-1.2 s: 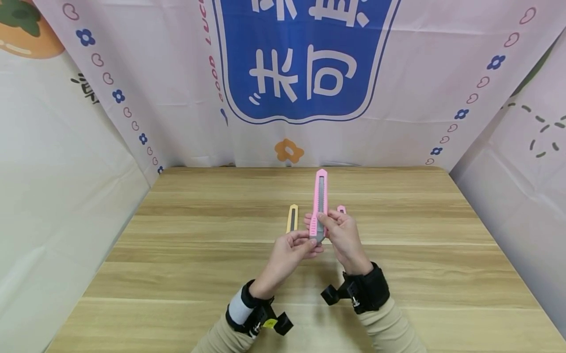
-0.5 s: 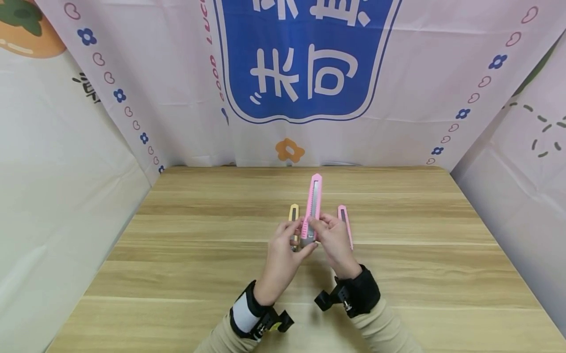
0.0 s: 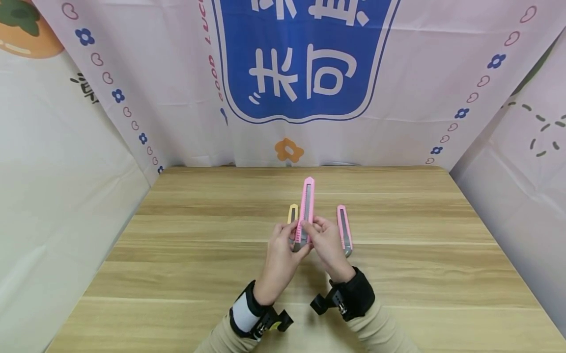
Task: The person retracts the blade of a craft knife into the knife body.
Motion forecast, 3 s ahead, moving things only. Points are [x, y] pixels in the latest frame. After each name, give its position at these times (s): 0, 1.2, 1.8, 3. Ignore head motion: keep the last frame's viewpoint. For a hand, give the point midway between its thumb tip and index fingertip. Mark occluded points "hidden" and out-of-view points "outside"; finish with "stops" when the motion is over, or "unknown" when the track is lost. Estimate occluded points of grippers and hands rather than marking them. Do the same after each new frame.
pink craft knife: [304, 215] [259, 219] [253, 227] [249, 227]
left hand: [298, 232] [252, 238] [246, 243] [241, 245]
right hand: [294, 220] [314, 207] [319, 204] [334, 199]

